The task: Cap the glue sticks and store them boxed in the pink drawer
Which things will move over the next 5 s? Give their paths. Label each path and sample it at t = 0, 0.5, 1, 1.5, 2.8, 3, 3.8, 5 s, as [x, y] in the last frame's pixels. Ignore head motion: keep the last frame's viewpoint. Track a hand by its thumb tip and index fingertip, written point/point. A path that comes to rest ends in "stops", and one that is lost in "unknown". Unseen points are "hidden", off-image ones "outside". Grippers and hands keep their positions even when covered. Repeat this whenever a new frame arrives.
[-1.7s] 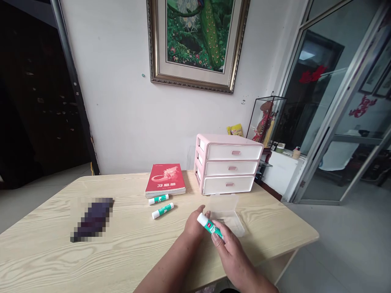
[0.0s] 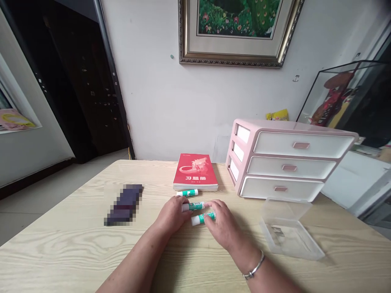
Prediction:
green and white glue stick: [188, 193] [188, 193] [188, 193] [188, 193] [188, 193] [189, 194] [183, 194] [204, 214]
green and white glue stick: [194, 207] [198, 207] [210, 222] [215, 228] [201, 210] [204, 215] stops
green and white glue stick: [203, 218] [218, 232] stops
white glue stick cap: [185, 208] [198, 197] hidden hidden [220, 206] [218, 208] [219, 211] [219, 211]
white glue stick cap: [195, 221] [210, 236] stops
left hand: [192, 211]/[189, 207] [199, 206]/[199, 196] [210, 224]/[208, 215] [217, 228]/[212, 232] [195, 206]/[198, 199] [186, 197]/[188, 191] [184, 191]/[182, 191] [214, 230]/[214, 226]
right hand: [208, 216]/[203, 206] [213, 204]/[208, 202] [211, 203]/[207, 212] [215, 211]/[207, 211] [219, 206]/[217, 201] [216, 206]/[213, 204] [222, 201]/[217, 199] [213, 209]/[206, 210]

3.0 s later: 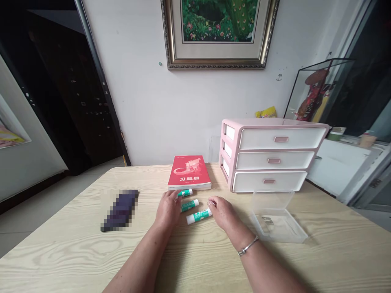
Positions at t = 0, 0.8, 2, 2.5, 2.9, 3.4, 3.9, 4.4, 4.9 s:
green and white glue stick: [183, 194] [177, 193] [197, 209] [182, 199] [182, 197] [186, 199] [187, 202] stops
green and white glue stick: [199, 216] [199, 216] [199, 216] [199, 216] [199, 216] [199, 216] [199, 216] [196, 222] [192, 203]
white glue stick cap: [174, 194] [171, 190] hidden [222, 197] [219, 197] [219, 206] [218, 207] stops
white glue stick cap: [190, 220] [190, 220] [190, 220] [190, 220] [190, 220] [190, 220] [190, 220] [190, 221] [195, 198]
left hand: [181, 197]/[182, 191] [178, 191]/[176, 191] [207, 224]/[206, 221] [189, 201]/[189, 204] [183, 199]/[184, 189] [189, 200]/[189, 192] [188, 208]/[195, 201] [180, 196]/[183, 193] [200, 208]/[203, 199]
right hand: [210, 202]/[207, 201] [215, 197]/[210, 195] [206, 205]/[199, 206] [227, 189]/[222, 189] [222, 190]/[222, 191] [219, 206]/[216, 203] [210, 208]/[204, 205] [199, 225]/[197, 222] [196, 209]/[192, 202]

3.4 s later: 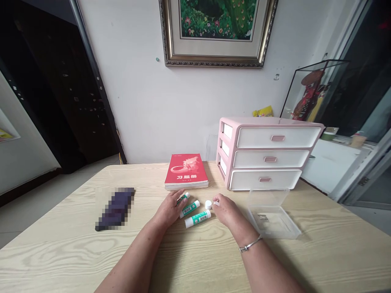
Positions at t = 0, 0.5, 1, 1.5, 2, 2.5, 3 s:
green and white glue stick: [198, 218] [198, 218] [193, 221] [189, 202] [198, 213] [198, 218] [193, 228]
white glue stick cap: [189, 222] [189, 222] [187, 219] [192, 196] [201, 202] [207, 206] [212, 209]
left hand: [186, 199]/[187, 190] [185, 207]/[192, 199] [177, 195]/[180, 191] [197, 206]/[200, 198] [204, 220]/[204, 207] [207, 220]/[207, 225] [200, 216]/[201, 227]
right hand: [216, 204]/[213, 201] [207, 206]/[201, 203] [196, 223]/[194, 220] [193, 208]/[189, 200] [201, 199]/[199, 207] [206, 206]/[198, 205] [216, 199]/[210, 200]

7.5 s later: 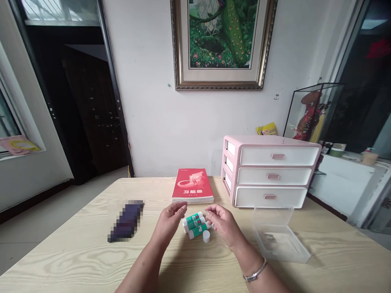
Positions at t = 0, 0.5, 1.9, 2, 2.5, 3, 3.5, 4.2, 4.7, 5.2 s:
left hand: [187, 205]/[188, 203] [169, 173]/[177, 207] [165, 177]/[169, 211] [165, 177]/[168, 211] [163, 178]/[168, 215] [160, 178]/[167, 216] [161, 180]/[168, 219] [170, 178]/[173, 211] [186, 199]/[178, 209] [192, 220]/[189, 212]
right hand: [206, 209]/[205, 210] [222, 173]/[219, 203] [219, 179]/[215, 209] [220, 178]/[217, 210] [223, 175]/[220, 210] [224, 176]/[222, 213] [226, 177]/[223, 214] [218, 175]/[215, 206] [212, 195]/[219, 206] [220, 211]/[220, 216]

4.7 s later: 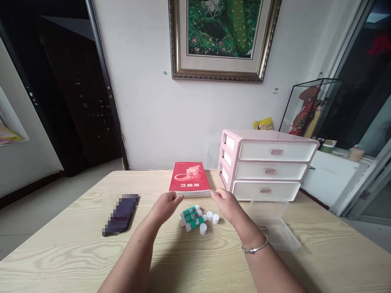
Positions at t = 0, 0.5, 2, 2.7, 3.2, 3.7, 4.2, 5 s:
green and white glue stick: [190, 211] [190, 211] [189, 207] [199, 215] stops
white glue stick cap: [216, 219] [216, 219] [215, 209] [209, 205] [208, 207] [205, 211] [204, 215] [203, 211]
left hand: [184, 194]/[176, 204] [190, 214]/[186, 207] [187, 210]/[187, 207] [200, 222]/[198, 219] [199, 220]/[198, 217] [199, 216]/[200, 225] stops
right hand: [211, 190]/[218, 201] [218, 205]/[218, 211] [215, 208]/[214, 206] [213, 204]/[207, 198] [211, 207]/[206, 200] [207, 212]/[203, 206] [206, 212]/[203, 212] [207, 210]/[203, 204]

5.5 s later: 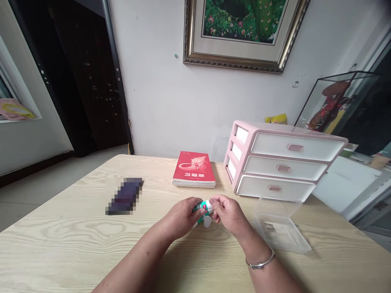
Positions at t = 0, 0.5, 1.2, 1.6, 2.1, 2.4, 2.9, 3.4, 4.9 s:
green and white glue stick: [201, 207] [201, 205] [203, 204] [197, 201] [187, 204] [191, 208] [246, 208] [274, 223] [276, 225]
white glue stick cap: [210, 203] [209, 202] [210, 201] [203, 197] [190, 195] [207, 196] [242, 199] [264, 220] [263, 221]
left hand: [206, 209]/[204, 213] [206, 207]/[204, 214] [207, 207]/[205, 212] [203, 198]/[202, 210] [190, 190]/[188, 210] [194, 194]/[193, 211] [193, 196]/[202, 193] [185, 187]/[192, 193] [198, 209]/[195, 207]
right hand: [210, 199]/[208, 204] [212, 201]/[208, 198] [212, 199]/[206, 198] [219, 195]/[208, 191] [205, 204]/[199, 202] [198, 211]/[196, 201] [241, 209]/[241, 195] [276, 228]/[273, 225] [216, 205]/[212, 197]

